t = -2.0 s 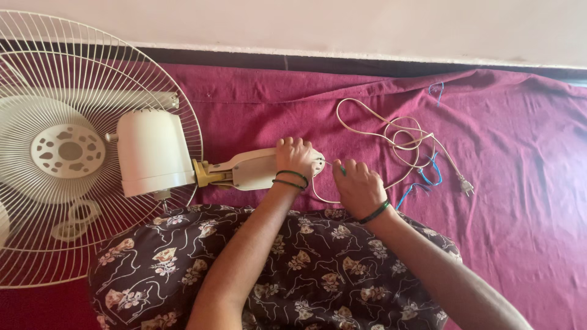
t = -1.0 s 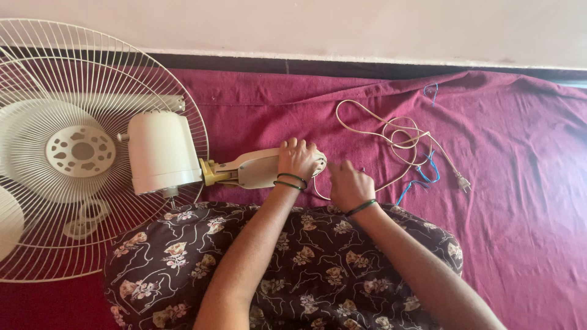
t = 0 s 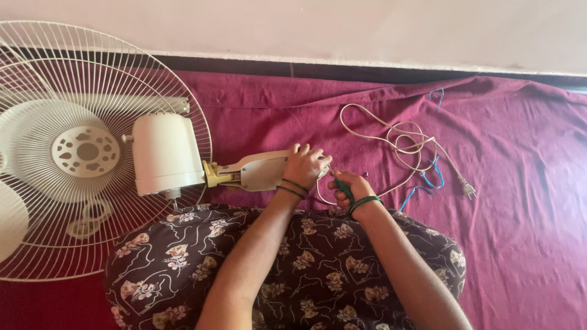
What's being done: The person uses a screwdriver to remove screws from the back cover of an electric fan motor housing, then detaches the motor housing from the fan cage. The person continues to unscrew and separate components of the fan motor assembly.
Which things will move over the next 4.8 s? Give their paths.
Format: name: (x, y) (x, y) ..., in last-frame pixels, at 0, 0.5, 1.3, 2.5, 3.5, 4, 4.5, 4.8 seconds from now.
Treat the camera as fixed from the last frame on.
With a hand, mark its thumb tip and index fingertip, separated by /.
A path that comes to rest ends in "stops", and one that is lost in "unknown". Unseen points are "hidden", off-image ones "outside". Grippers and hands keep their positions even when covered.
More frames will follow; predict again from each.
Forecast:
green-handled screwdriver: (340, 183) (344, 177) (335, 170) (338, 177) stops
left hand: (324, 162)/(329, 158) (325, 163)/(321, 156) (324, 166)/(322, 158) (327, 164)/(328, 157) (326, 164)/(330, 156) (322, 160)/(325, 142) (323, 163)/(324, 149) (326, 162)/(328, 160)
right hand: (338, 173)/(334, 175) (338, 178)/(338, 169) (341, 179)/(337, 170) (337, 174)/(335, 170) (349, 176)/(340, 171) (341, 186)/(335, 172) (349, 175)/(337, 170) (348, 176)/(338, 170)

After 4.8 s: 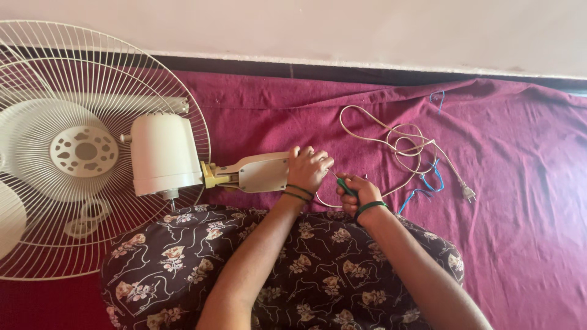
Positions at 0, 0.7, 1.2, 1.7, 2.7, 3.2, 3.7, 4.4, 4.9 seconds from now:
green-handled screwdriver: (342, 183) (336, 173) (346, 181) (344, 177) (340, 174) (342, 169) (336, 171) (346, 168) (340, 170)
left hand: (326, 166)/(329, 163) (320, 163)/(314, 155) (322, 164)/(328, 157) (320, 161)/(326, 158) (325, 162)/(327, 158) (326, 166)/(326, 153) (325, 161)/(325, 160) stops
right hand: (348, 180)/(339, 174) (344, 190)/(336, 171) (354, 180)/(346, 177) (351, 192)/(343, 171) (350, 189)/(348, 173) (347, 163)/(346, 169) (352, 187)/(341, 171) (348, 173)/(360, 161) (347, 171)/(356, 179)

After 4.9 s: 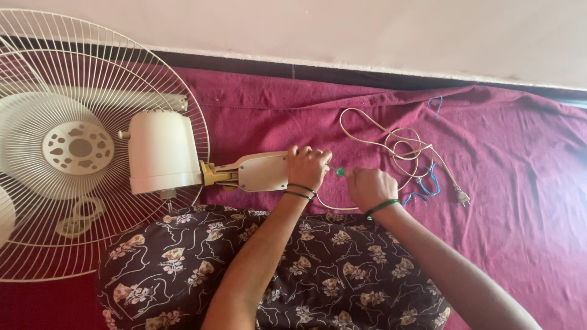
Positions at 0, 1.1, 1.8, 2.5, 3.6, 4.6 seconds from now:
green-handled screwdriver: (340, 171) (345, 180) (344, 188) (345, 192) (335, 174) (333, 190)
left hand: (327, 165)/(327, 159) (317, 171)/(309, 158) (322, 176)/(311, 157) (324, 179)/(313, 159) (320, 174)/(311, 159) (318, 166)/(310, 154)
right hand: (347, 172)/(356, 180) (344, 183)/(342, 179) (340, 185)/(339, 181) (345, 180)/(338, 181) (340, 184)/(340, 177) (330, 185)/(321, 183)

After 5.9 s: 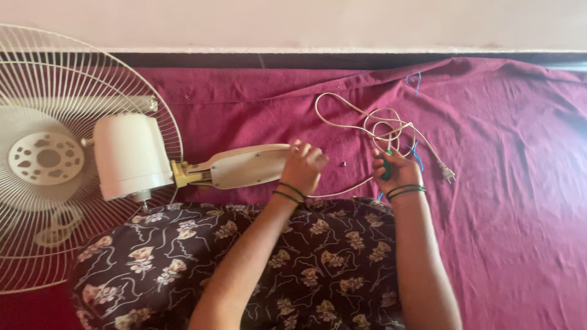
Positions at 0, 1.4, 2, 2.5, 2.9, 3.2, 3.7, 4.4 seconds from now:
green-handled screwdriver: (388, 163) (331, 156) (312, 143) (308, 146) (309, 147) (309, 147) (311, 146) (324, 178)
left hand: (319, 161)/(325, 156) (299, 164)/(299, 164) (296, 163)/(295, 164) (300, 160)/(296, 162) (295, 163)/(297, 161) (299, 158)/(298, 160) (301, 159)/(301, 157) (301, 164)/(298, 160)
right hand: (387, 153)/(379, 140) (326, 162)/(322, 156) (308, 150)/(303, 144) (305, 152)/(299, 145) (304, 153)/(299, 146) (304, 152)/(299, 145) (307, 152)/(303, 142) (325, 177)/(322, 173)

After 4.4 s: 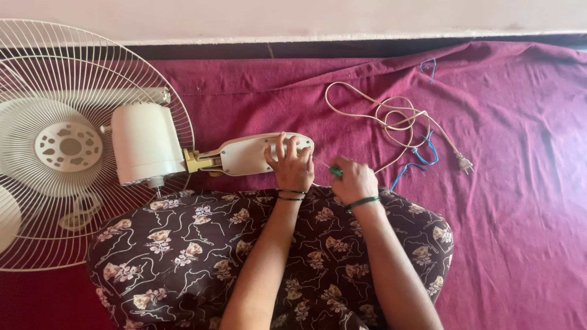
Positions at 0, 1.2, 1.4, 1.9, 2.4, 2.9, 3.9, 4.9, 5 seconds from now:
green-handled screwdriver: (335, 171) (324, 164) (325, 164) (321, 161) stops
right hand: (336, 170)/(333, 166) (323, 164)/(326, 165) (323, 164)/(325, 162) (331, 170)/(323, 159) (323, 162)/(327, 160) (325, 171)/(330, 163) (333, 168)/(327, 158) (326, 173)/(319, 161) (322, 181)/(318, 164)

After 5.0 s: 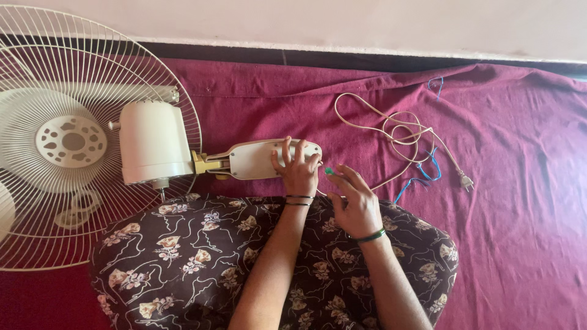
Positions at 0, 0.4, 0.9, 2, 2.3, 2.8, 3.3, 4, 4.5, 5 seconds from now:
left hand: (317, 163)/(318, 161) (319, 164)/(318, 161) (318, 164)/(318, 161) (319, 164)/(318, 161) (318, 165)/(318, 162) (321, 164)/(319, 158) (318, 163)/(319, 161) (323, 164)/(320, 161) (320, 165)/(320, 163) (328, 170)/(323, 160)
right hand: (332, 192)/(329, 174) (337, 177)/(342, 170) (337, 185)/(344, 161) (339, 167)/(340, 167) (334, 182)/(332, 165) (334, 174)/(338, 168) (335, 179)/(335, 161) (338, 174)/(345, 172) (338, 179)/(340, 162) (346, 161)/(348, 166)

